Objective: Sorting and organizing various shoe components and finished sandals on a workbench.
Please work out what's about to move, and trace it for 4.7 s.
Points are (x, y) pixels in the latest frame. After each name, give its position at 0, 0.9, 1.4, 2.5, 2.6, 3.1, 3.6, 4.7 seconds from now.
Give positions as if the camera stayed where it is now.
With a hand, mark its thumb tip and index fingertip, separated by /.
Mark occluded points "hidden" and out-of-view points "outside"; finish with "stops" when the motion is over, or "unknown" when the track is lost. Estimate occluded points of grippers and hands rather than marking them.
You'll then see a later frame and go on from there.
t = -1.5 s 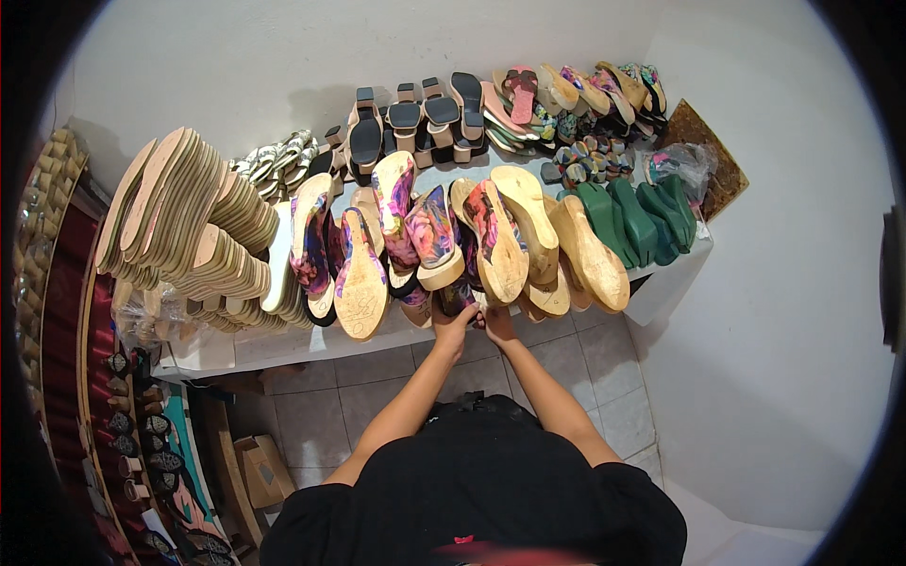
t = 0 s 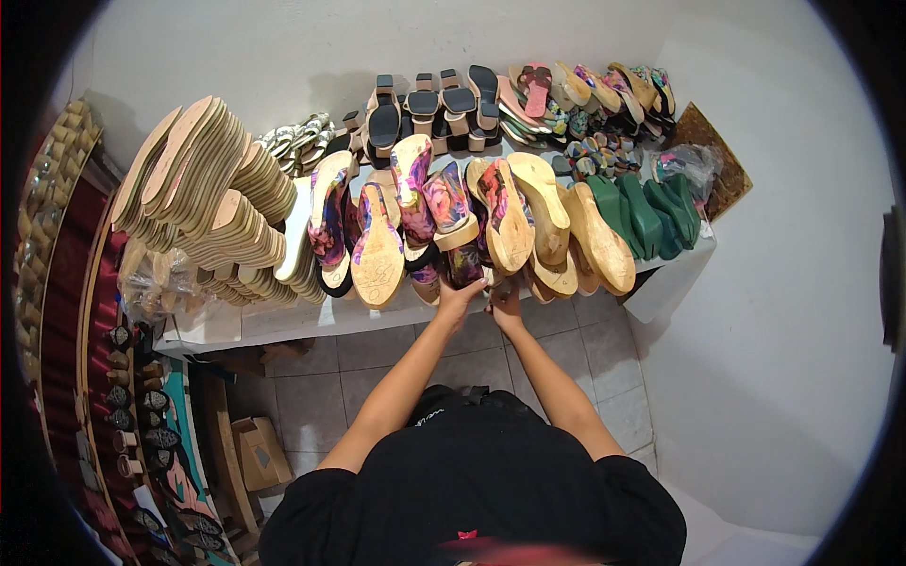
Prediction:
stack of plain wooden soles: (569, 233) (565, 236) (558, 236) (547, 222) (546, 221) (545, 216) (542, 217) (559, 206)
left hand: (481, 278)/(465, 260) (527, 268)/(536, 265) (524, 269)/(528, 264) (515, 248)/(519, 241) (514, 246)/(519, 238) (508, 239)/(520, 232) (510, 256)/(518, 253) (471, 260)/(454, 233)
right hand: (493, 291)/(498, 282) (590, 282)/(592, 254) (599, 254)/(569, 248) (583, 238)/(564, 226) (583, 236)/(564, 224) (587, 227)/(568, 214) (572, 253)/(565, 243) (519, 208)/(520, 171)

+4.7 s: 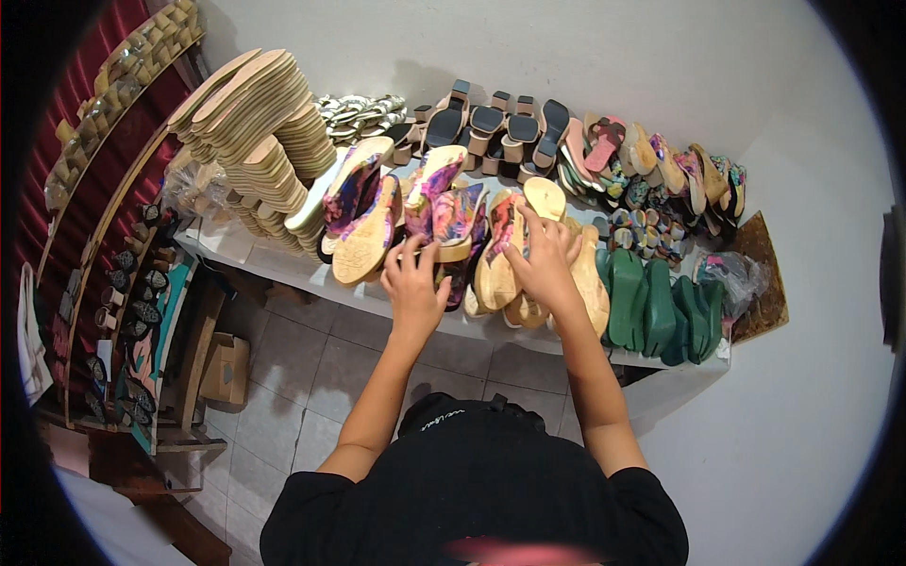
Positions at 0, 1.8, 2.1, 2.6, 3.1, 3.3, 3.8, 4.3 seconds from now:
left hand: (445, 278)/(436, 246) (447, 275)/(460, 260) (449, 276)/(457, 248) (418, 281)/(422, 260) (409, 280)/(422, 256) (413, 280)/(420, 258) (449, 276)/(453, 249) (455, 261)/(460, 250)
right hand: (511, 247)/(527, 211) (470, 233)/(468, 201) (468, 230)/(471, 195) (433, 224)/(421, 180) (439, 228)/(425, 189) (431, 230)/(423, 186) (471, 228)/(467, 192) (478, 225)/(474, 193)

